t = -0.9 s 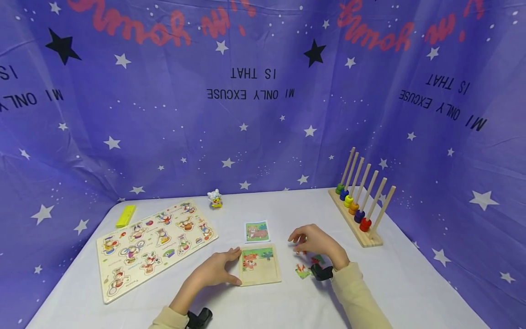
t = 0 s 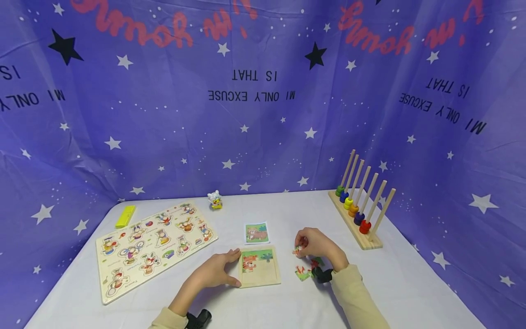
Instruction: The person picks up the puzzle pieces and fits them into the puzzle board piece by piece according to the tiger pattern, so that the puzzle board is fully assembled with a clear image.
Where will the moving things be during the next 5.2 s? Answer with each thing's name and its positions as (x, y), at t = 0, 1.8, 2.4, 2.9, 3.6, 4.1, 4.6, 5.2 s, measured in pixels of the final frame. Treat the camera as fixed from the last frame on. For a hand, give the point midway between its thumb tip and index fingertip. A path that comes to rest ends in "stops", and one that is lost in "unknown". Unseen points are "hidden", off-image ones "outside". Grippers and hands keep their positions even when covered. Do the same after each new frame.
orange tiger-body puzzle piece: (299, 250) (280, 248) (268, 259) (260, 265) stops
right hand: (297, 253) (278, 246) (265, 252) (257, 260) (256, 260) (257, 261) (256, 266) (257, 266)

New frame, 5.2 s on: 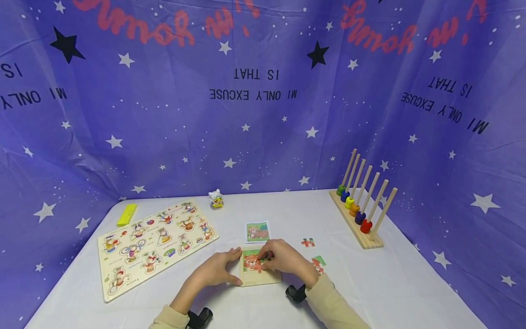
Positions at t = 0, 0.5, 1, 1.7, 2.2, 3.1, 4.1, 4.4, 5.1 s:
orange and green tiger-back puzzle piece: (308, 242) (308, 242) (308, 242) (307, 241) (308, 242) (307, 242) (292, 244) (286, 246) (274, 256)
right hand: (258, 265) (262, 262) (286, 244) (304, 242) (308, 243) (308, 243) (291, 242) (285, 244) (274, 253)

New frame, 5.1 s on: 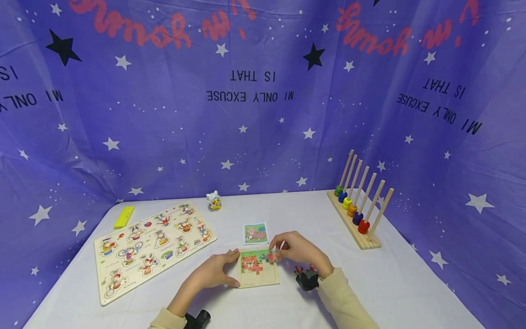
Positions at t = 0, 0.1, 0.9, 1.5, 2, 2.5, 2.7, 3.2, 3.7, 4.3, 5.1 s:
orange and green tiger-back puzzle piece: (272, 257) (270, 259) (269, 264) stops
right hand: (272, 254) (269, 257) (265, 262) (265, 264) (266, 266) (266, 265) (266, 264) (277, 262) (291, 275) stops

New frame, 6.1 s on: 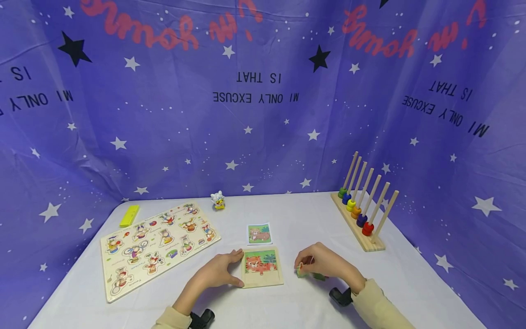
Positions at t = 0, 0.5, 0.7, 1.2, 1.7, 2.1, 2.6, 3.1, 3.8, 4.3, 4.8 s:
green corner puzzle piece with tiger paws: (300, 271) (292, 268) (288, 268) (276, 271) (266, 274) (256, 277) (252, 277) stops
right hand: (297, 273) (288, 266) (284, 267) (271, 267) (260, 269) (252, 273) stops

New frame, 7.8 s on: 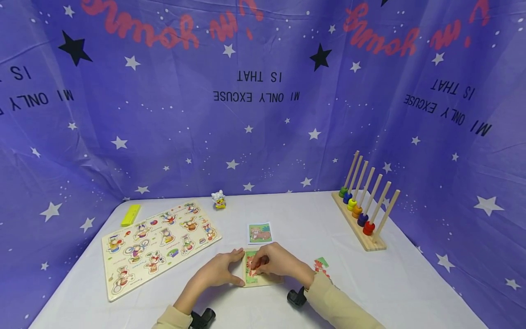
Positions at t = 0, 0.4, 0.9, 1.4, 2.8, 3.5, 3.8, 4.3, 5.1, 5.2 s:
green and orange edge puzzle piece: (323, 272) (323, 272) (323, 272) hidden (319, 274) (318, 275) (318, 276) (314, 276) (296, 265) (292, 265)
right hand: (252, 273) (252, 274) (256, 273) (269, 270) (314, 272) (316, 277) (317, 279) (312, 275) (293, 264) (290, 264)

